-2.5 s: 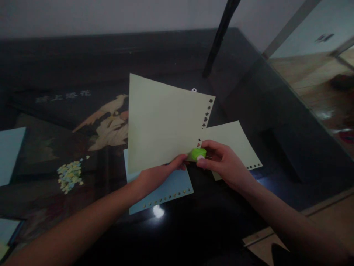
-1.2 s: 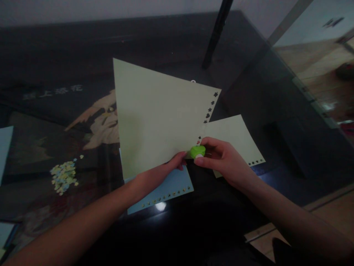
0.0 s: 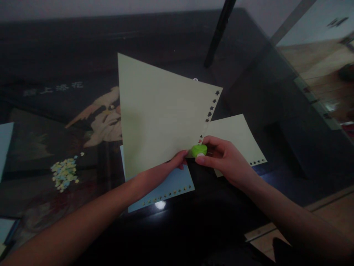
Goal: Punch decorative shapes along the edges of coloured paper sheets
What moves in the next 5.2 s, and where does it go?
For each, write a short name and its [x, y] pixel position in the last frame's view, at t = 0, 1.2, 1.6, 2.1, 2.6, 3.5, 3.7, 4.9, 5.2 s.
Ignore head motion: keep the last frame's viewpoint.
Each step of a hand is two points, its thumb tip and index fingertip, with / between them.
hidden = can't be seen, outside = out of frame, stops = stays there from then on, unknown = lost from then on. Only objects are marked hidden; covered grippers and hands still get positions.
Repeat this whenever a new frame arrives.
pale green paper sheet: [164, 118] [163, 118] [166, 116] [164, 113] [159, 112] [157, 111] [157, 111] [148, 114] [148, 111]
green craft punch: [199, 151] [200, 151] [201, 150] [199, 149] [204, 146] [211, 140] [212, 140] [210, 124] [202, 105]
left hand: [185, 150]/[181, 168] [186, 151]/[183, 167] [185, 154]/[181, 169] [181, 150]/[180, 168] [181, 146]/[180, 167] [179, 144]/[183, 166] [179, 144]/[184, 165] [172, 136]/[179, 161] [172, 136]/[179, 155]
right hand: [194, 163]/[198, 149] [195, 161]/[200, 149] [196, 159]/[201, 148] [195, 160]/[196, 145] [201, 151]/[196, 139] [217, 129]/[201, 145] [217, 129]/[202, 146] [208, 128]/[206, 121] [199, 107]/[200, 101]

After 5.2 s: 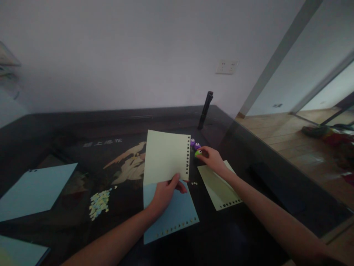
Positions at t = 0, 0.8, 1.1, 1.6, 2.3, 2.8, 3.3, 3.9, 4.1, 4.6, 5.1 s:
pale green paper sheet: [168, 157] [169, 148] [183, 157] [200, 174] [225, 177] [226, 180] [224, 181] stops
left hand: [181, 172]/[186, 188] [177, 167]/[177, 174] [181, 176]/[178, 185] [177, 164]/[177, 162] [200, 160]/[202, 158] [204, 167]/[206, 166] stops
right hand: [196, 155]/[197, 152] [192, 150]/[194, 146] [202, 142]/[197, 147] [214, 168]/[212, 167] [240, 177]/[238, 167] [242, 184]/[242, 176] [240, 185]/[240, 177] [240, 185]/[239, 178] [240, 185]/[238, 179] stops

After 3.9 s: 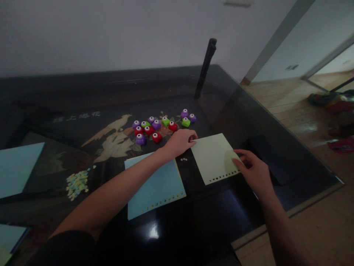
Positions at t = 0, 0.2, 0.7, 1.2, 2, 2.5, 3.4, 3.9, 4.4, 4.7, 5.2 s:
light blue punched paper sheet: [155, 185] [155, 185] [155, 185] [155, 185] [155, 185] [155, 185] [155, 185] [152, 180] [148, 168] [146, 162] [148, 162]
left hand: [195, 142]/[197, 141] [195, 142]/[197, 141] [195, 142]/[197, 141] [195, 142]/[197, 141] [195, 142]/[197, 142] [193, 144]/[196, 141] [139, 172]/[137, 155] [137, 172]/[135, 159] [133, 164]/[135, 159] [128, 160]/[130, 156] [130, 162]/[131, 158]
right hand: [234, 159]/[233, 152] [234, 159]/[232, 153] [233, 159]/[232, 154] [233, 160]/[232, 155] [234, 160]/[229, 154] [236, 158]/[229, 152] [168, 163]/[165, 146] [170, 152]/[168, 154] [171, 144]/[175, 142] [169, 150]/[169, 147] [165, 164]/[165, 160]

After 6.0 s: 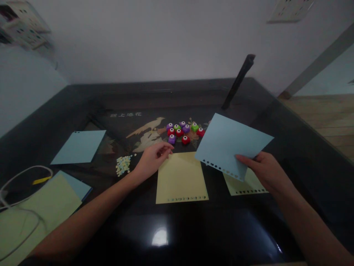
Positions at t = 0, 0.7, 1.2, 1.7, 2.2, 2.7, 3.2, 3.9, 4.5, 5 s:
light blue punched paper sheet: [231, 146] [237, 143] [239, 143] [249, 134] [253, 133] [254, 135] [247, 142] [244, 146] stops
red craft punch: [186, 140] [187, 140] [193, 141] [207, 154] [209, 155] [209, 155] stops
left hand: [170, 151]/[173, 149] [188, 143]/[188, 136] [197, 144]/[200, 140] [208, 149]/[210, 151] [214, 160]/[212, 154] [214, 160]/[211, 154] [213, 161]/[210, 155] [211, 159]/[209, 155] stops
right hand: [235, 155]/[235, 155] [240, 154]/[240, 154] [242, 154]/[241, 154] [247, 152]/[247, 148] [248, 153]/[250, 152] [248, 154]/[252, 155] [245, 157]/[250, 162] [244, 158]/[252, 167] [243, 158]/[249, 164] [243, 158]/[248, 162]

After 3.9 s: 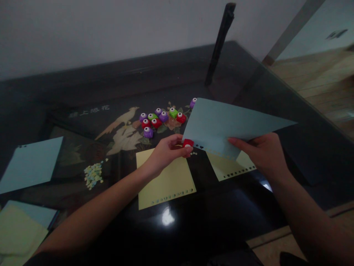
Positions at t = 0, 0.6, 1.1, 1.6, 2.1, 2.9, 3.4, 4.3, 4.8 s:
right hand: [229, 140]/[238, 149] [228, 141]/[234, 145] [228, 141]/[233, 143] [228, 141]/[236, 145] [228, 140]/[233, 143] [227, 141]/[234, 144] [227, 141]/[235, 145] [227, 142]/[232, 143] [229, 144]/[232, 146]

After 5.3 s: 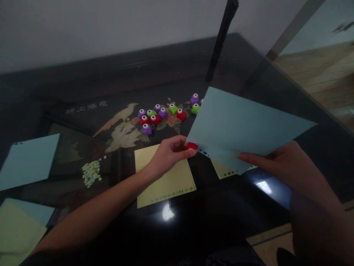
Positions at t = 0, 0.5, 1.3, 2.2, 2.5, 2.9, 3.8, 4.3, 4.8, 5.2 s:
light blue punched paper sheet: [241, 129] [244, 138] [241, 135] [237, 136] [237, 137] [236, 137] [235, 140] [237, 139] stops
red craft punch: [191, 148] [193, 151] [194, 151] [193, 151] [193, 152] [194, 153] [193, 156] stops
left hand: [198, 152]/[194, 148] [199, 155]/[197, 149] [199, 160]/[199, 150] [198, 162]/[197, 148] [197, 162]/[196, 146] [198, 163]/[195, 148] [199, 166]/[195, 149] [200, 167]/[195, 150] stops

